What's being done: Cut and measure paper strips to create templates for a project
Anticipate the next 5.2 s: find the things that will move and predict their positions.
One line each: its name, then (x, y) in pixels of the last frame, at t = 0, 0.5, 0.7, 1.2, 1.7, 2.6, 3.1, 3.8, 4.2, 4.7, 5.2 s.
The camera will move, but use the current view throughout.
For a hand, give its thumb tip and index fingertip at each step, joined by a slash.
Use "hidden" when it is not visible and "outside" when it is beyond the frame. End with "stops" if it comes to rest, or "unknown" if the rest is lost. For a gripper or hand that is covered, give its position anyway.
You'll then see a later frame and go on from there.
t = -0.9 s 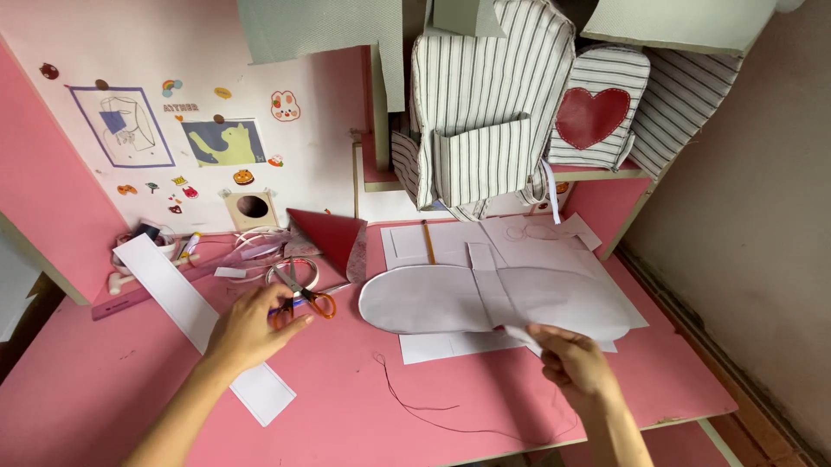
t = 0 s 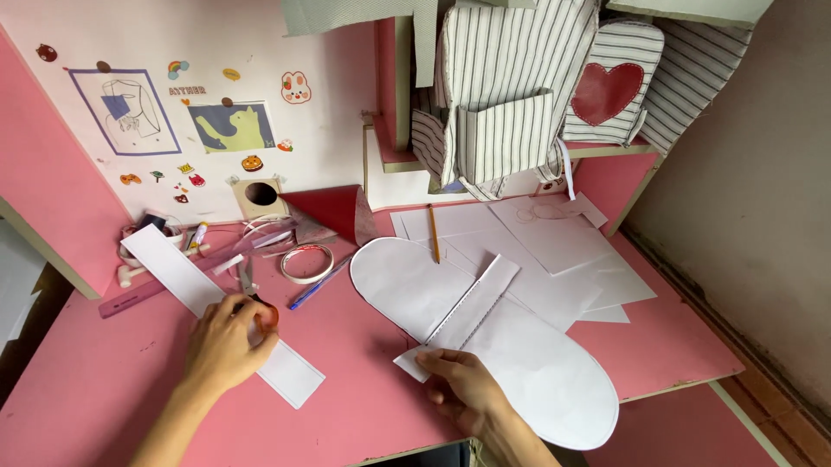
white oval paper template with stitched strip: (475, 331) (416, 326) (402, 322) stops
pink transparent ruler: (199, 267) (199, 266) (213, 259) (183, 183) (297, 355) (288, 377) (287, 362) (286, 355) stops
blue ballpoint pen: (319, 283) (319, 283) (319, 283) (319, 283) (317, 287) (275, 248) (295, 258) (323, 286) (319, 292) stops
left hand: (271, 330)/(266, 321) (206, 263)/(204, 251) (219, 263)/(214, 267) (184, 195)/(175, 195) (297, 334)/(292, 281) (293, 380)/(290, 317) stops
right hand: (418, 358)/(421, 363) (326, 320)/(332, 327) (294, 333)/(298, 338) (422, 274)/(423, 256) (346, 287)/(326, 284) (327, 256)/(317, 241) (314, 276)/(323, 278) (301, 311)/(320, 313) (304, 321)/(323, 327) stops

